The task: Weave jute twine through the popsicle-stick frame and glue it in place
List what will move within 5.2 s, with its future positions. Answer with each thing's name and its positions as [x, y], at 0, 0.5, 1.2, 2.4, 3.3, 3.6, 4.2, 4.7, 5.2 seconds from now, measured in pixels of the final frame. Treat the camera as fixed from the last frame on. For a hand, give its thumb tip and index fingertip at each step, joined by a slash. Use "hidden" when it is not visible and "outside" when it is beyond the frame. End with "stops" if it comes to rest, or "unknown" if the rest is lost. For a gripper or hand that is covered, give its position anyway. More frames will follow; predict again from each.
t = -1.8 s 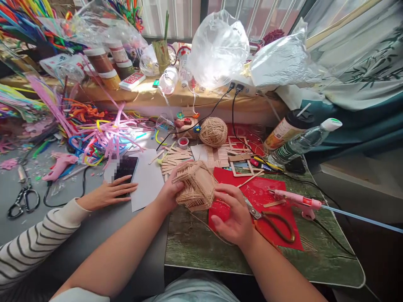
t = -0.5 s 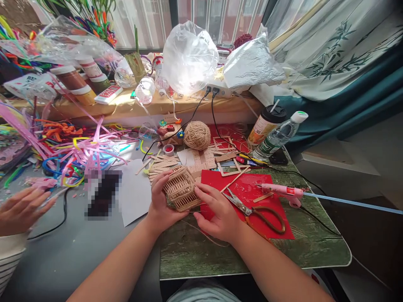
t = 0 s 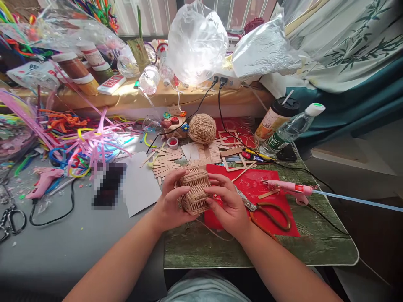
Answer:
woven jute and stick basket: [195, 190] [196, 192] [204, 196] [207, 197] [206, 189] [204, 190] [194, 187] [187, 181] [188, 183]
left hand: [199, 210]/[189, 188] [197, 210]/[195, 186] [202, 217]/[203, 187] [202, 210]/[202, 181] [201, 212]/[191, 168] [198, 210]/[194, 171] [192, 199]/[182, 166] [185, 185]/[178, 166] [179, 179]/[182, 166]
right hand: [209, 199]/[204, 191] [207, 197]/[204, 188] [216, 198]/[210, 190] [204, 211]/[209, 187] [225, 184]/[223, 168] [213, 186]/[214, 170] [213, 180]/[200, 178] [211, 188]/[209, 183] [204, 196]/[208, 178]

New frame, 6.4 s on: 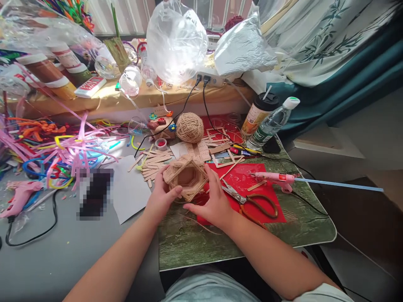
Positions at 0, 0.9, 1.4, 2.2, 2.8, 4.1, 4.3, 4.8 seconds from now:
woven jute and stick basket: [186, 178] [165, 171] [178, 186] [185, 188] [182, 185] [186, 199] stops
loose strand of jute twine: [207, 228] [199, 211] [196, 202] [193, 207] [191, 206] [200, 195] [199, 199] [197, 188]
left hand: [179, 185]/[170, 165] [168, 181]/[150, 161] [185, 197]/[170, 174] [184, 201]/[192, 185] [182, 196]/[183, 175] [182, 209]/[195, 193] [181, 208]/[195, 194] [184, 208]/[199, 198]

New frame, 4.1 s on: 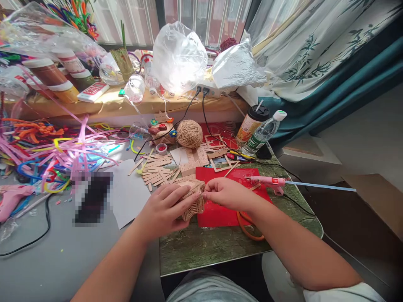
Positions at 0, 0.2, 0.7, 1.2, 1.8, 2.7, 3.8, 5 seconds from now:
woven jute and stick basket: [190, 200] [188, 198] [188, 198] [185, 196] [186, 197] [181, 189] [180, 189] [175, 181]
loose strand of jute twine: [201, 197] [201, 200] [199, 190] [189, 225] [192, 221] [194, 205] [194, 206] [187, 203]
left hand: [185, 211]/[199, 194] [185, 210]/[198, 195] [187, 209]/[202, 199] [185, 207]/[192, 198] [185, 208]/[195, 196] [183, 205]/[185, 174] [185, 204]/[183, 171] [183, 197]/[164, 165]
right hand: [201, 196]/[209, 199] [201, 198]/[209, 203] [202, 185]/[203, 188] [199, 199]/[189, 190] [193, 190]/[199, 193] [191, 181]/[200, 185] [192, 177]/[197, 180] [188, 193]/[184, 193]

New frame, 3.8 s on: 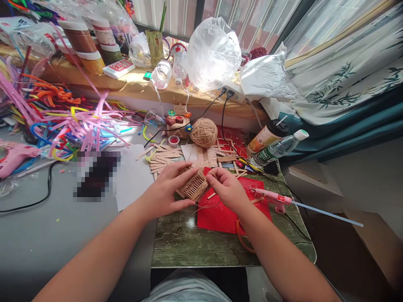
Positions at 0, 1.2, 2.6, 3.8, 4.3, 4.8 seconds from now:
woven jute and stick basket: [192, 185] [186, 176] [190, 209] [190, 210] [195, 210] [194, 211]
loose strand of jute twine: [201, 205] [195, 201] [213, 195] [212, 216] [216, 219] [211, 205]
left hand: [193, 201]/[200, 168] [191, 193]/[180, 157] [187, 201]/[192, 186] [182, 194]/[197, 193] [189, 201]/[198, 194] [194, 198]/[196, 193]
right hand: [206, 175]/[208, 180] [198, 190]/[194, 189] [219, 186]/[216, 187] [207, 201]/[206, 204] [205, 202]/[209, 207] [203, 208]/[209, 209]

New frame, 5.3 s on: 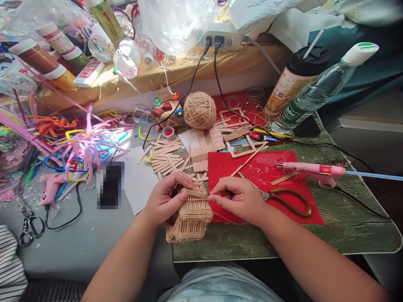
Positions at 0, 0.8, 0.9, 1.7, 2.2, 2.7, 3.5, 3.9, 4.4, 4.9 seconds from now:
woven jute and stick basket: [189, 214] [187, 214] [187, 215] [190, 221] [193, 222] [187, 217] [182, 223] [176, 229] [176, 229] [173, 228]
loose strand of jute twine: [220, 216] [218, 216] [218, 217] [201, 197] [202, 198] [214, 212] [205, 206] [204, 212] [204, 211] [200, 211]
left hand: [187, 195]/[191, 191] [188, 194]/[188, 192] [187, 194]/[188, 192] [194, 201]/[192, 200] [195, 209]/[193, 201] [185, 199]/[186, 195] [184, 201]/[187, 197] [188, 197]/[191, 196] [187, 199]/[192, 196] [185, 198]/[188, 196]
right hand: [209, 198]/[212, 200] [208, 204]/[211, 205] [208, 205]/[214, 212] [202, 215]/[200, 199] [201, 208]/[200, 198] [206, 204]/[209, 206] [206, 210]/[196, 201] [203, 211]/[198, 205] [207, 218]/[205, 215] [208, 225]/[200, 216]

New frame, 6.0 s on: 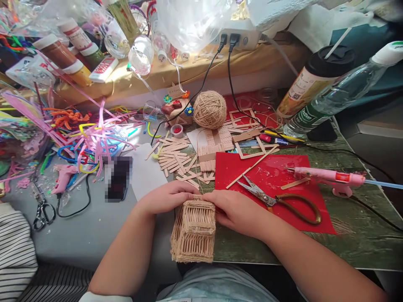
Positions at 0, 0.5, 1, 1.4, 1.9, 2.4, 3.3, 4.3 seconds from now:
woven jute and stick basket: [194, 230] [196, 227] [201, 219] [200, 215] [198, 215] [199, 194] [205, 201] [201, 194]
loose strand of jute twine: hidden hidden [222, 203] [222, 193] [210, 216] [225, 225] [224, 220] [220, 214]
left hand: [194, 197]/[202, 202] [199, 194]/[205, 192] [199, 214]/[207, 187] [197, 203]/[207, 187] [191, 206]/[206, 188] [192, 181]/[197, 169] [199, 187]/[205, 179] [203, 205]/[206, 181]
right hand: [211, 213]/[198, 202] [217, 205]/[201, 198] [226, 188]/[215, 186] [233, 195]/[227, 192] [223, 217]/[213, 217] [235, 189]/[234, 186] [230, 203]/[227, 203] [237, 205]/[234, 202]

